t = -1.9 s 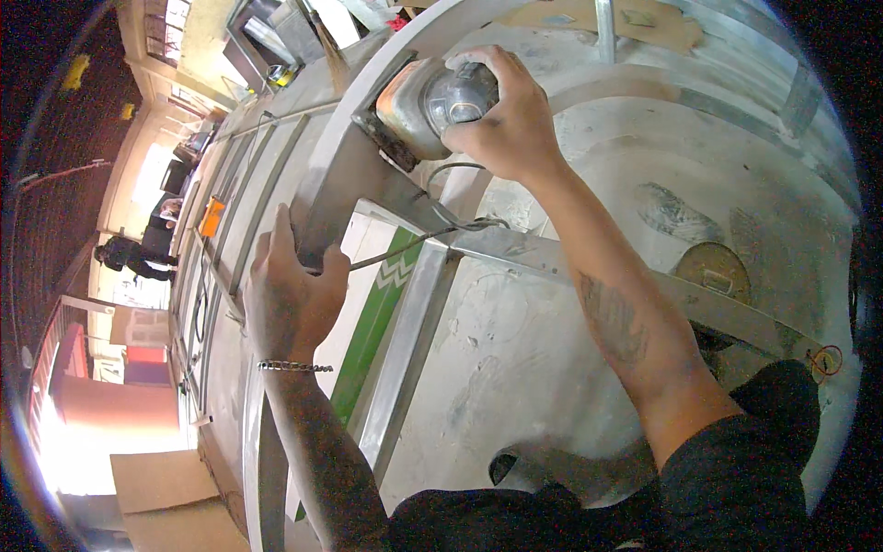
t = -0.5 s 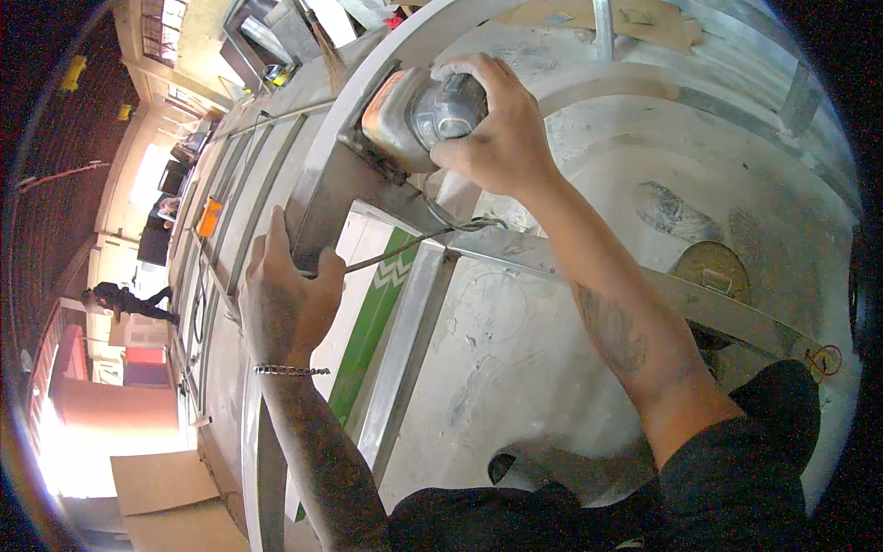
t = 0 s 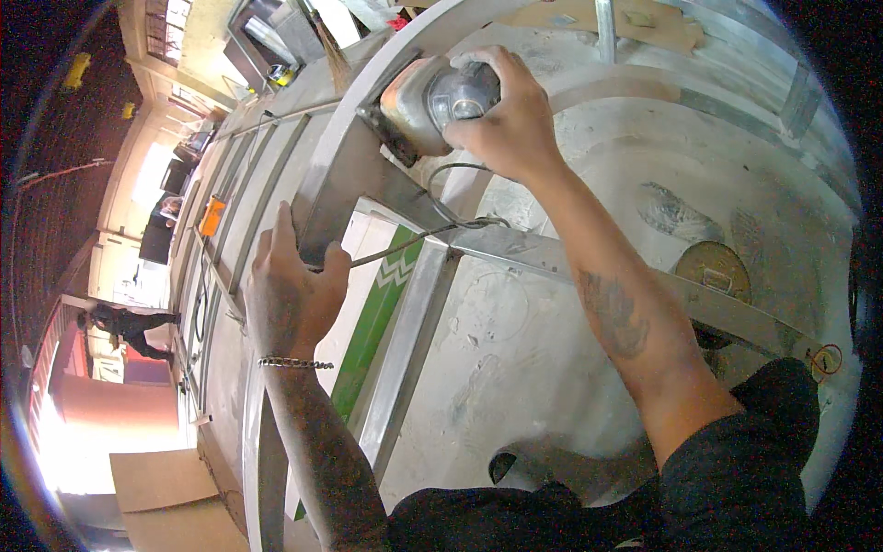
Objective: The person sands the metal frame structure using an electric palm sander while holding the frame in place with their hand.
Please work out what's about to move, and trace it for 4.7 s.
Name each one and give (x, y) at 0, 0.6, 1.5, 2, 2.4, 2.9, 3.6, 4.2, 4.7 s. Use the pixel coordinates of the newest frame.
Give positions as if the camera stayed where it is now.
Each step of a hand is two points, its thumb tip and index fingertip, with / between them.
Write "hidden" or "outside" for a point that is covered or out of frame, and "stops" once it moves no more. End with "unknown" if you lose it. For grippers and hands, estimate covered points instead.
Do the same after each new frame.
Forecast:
orange and gray electric palm sander: (433, 105) (409, 148) (394, 193) (412, 154) (411, 151) (401, 170) (414, 156) (405, 169) (412, 159)
left hand: (329, 245)/(282, 204) (330, 243)/(284, 201) (311, 284)/(281, 262) (307, 280)/(280, 263) (307, 278)/(281, 260) stops
right hand: (455, 121)/(465, 59) (436, 170)/(436, 98) (425, 222)/(413, 156) (440, 170)/(440, 103) (438, 164)/(444, 97) (428, 183)/(431, 115) (437, 170)/(449, 103) (427, 185)/(437, 117) (435, 170)/(444, 102)

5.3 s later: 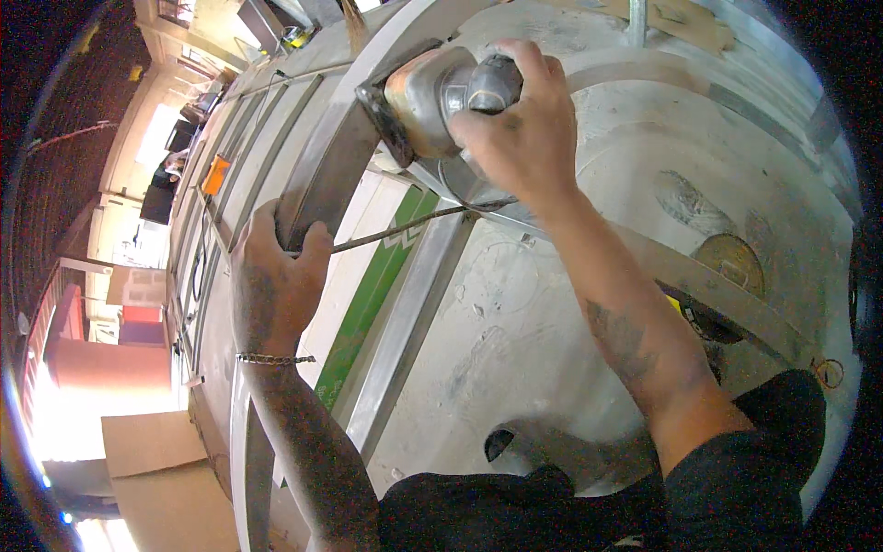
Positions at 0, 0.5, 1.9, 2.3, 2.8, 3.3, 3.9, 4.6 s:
orange and gray electric palm sander: (443, 99) (440, 123) (425, 122) (422, 129) (424, 134) (451, 96) (440, 102) (438, 103)
right hand: (468, 108)/(494, 46) (460, 138)/(485, 71) (448, 143)/(452, 77) (447, 153)/(444, 89) (446, 160)/(447, 96) (473, 108)/(489, 48) (468, 116)/(482, 56) (466, 126)/(466, 59)

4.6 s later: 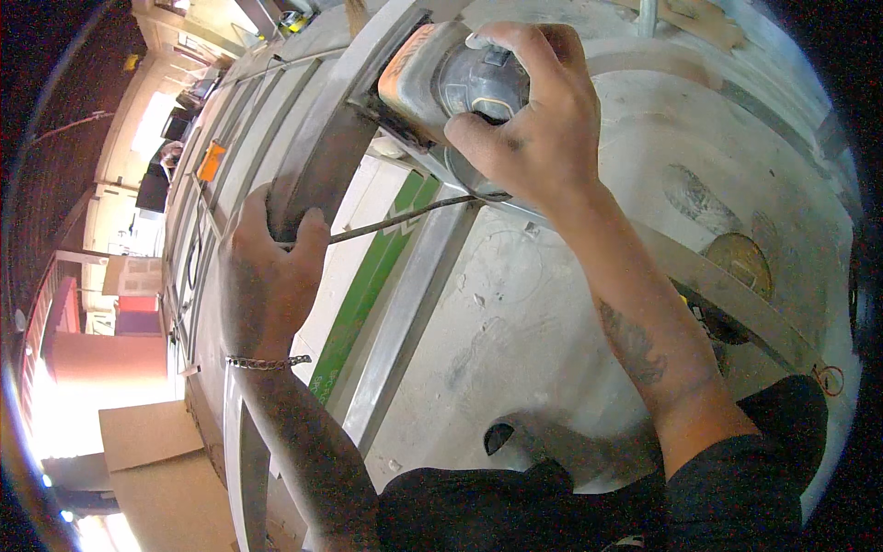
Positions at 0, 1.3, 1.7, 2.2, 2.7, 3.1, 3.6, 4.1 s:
orange and gray electric palm sander: (446, 81) (454, 68) (429, 112) (417, 125) (418, 115) (417, 113) (466, 39) (461, 52)
right hand: (475, 108)/(479, 36) (479, 77)/(505, 20) (458, 136)/(455, 64) (443, 147)/(443, 82) (442, 142)/(441, 72) (448, 141)/(448, 66) (490, 49)/outside (487, 66)/(511, 9)

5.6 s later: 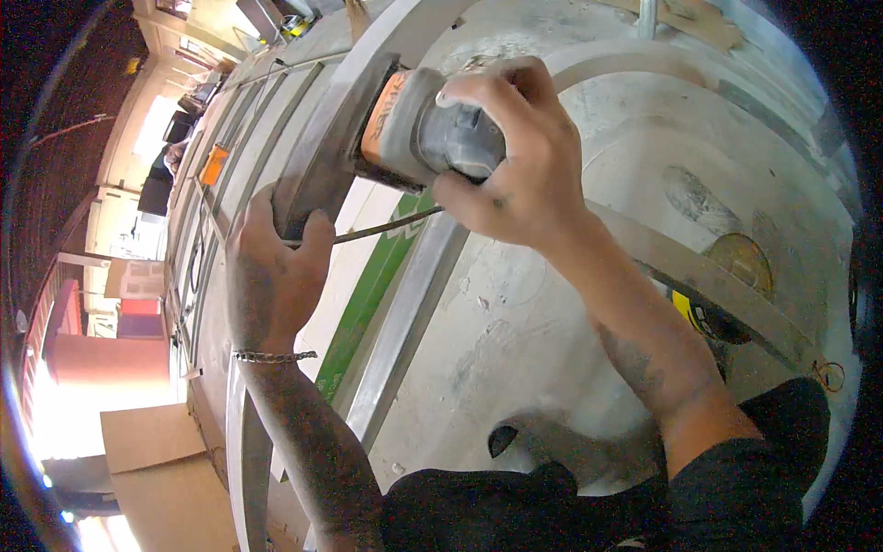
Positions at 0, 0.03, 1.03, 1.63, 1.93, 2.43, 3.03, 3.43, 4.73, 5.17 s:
orange and gray electric palm sander: (424, 131) (424, 125) (412, 144) (413, 145) (419, 124) (460, 67) (459, 75) (452, 94) hidden hidden
left hand: (315, 212)/(288, 186) (314, 211)/(287, 186) (318, 214)/(293, 188) (314, 213)/(287, 187) (312, 213)/(286, 187) (314, 212)/(288, 184) (322, 216)/(290, 190) (323, 200)/(301, 185) (357, 179)/(304, 192) (354, 187)/(319, 195)
right hand: (455, 157)/(447, 89) (456, 153)/(450, 86) (439, 184)/(429, 118) (440, 186)/(431, 120) (451, 151)/(438, 81) (480, 67)/(504, 22) (472, 36)/(514, 29) (476, 56)/(500, 54) unknown

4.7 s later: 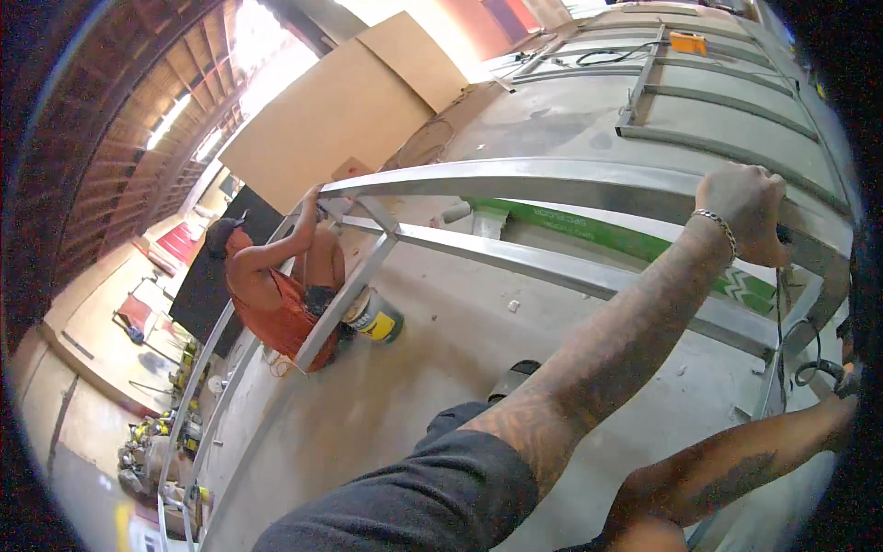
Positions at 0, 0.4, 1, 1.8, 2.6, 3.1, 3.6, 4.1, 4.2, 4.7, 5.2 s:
left hand: (783, 255)/(764, 203) (776, 252)/(763, 216) (790, 259)/(778, 227) (768, 230)/(763, 190) stops

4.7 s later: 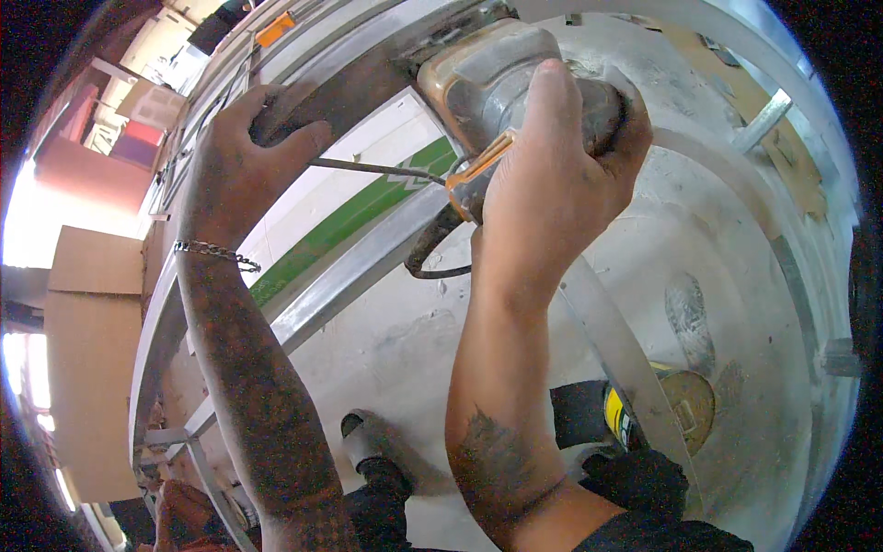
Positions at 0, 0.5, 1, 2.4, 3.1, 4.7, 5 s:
orange and gray electric palm sander: (499, 91) (493, 96) (502, 76) hidden (509, 104) hidden (520, 108)
left hand: (320, 126)/(294, 99) (316, 127)/(287, 105) (317, 124)/(321, 102) unknown
right hand: (563, 55)/(603, 73) (546, 77)/(591, 90) (506, 54)/(549, 49) unknown

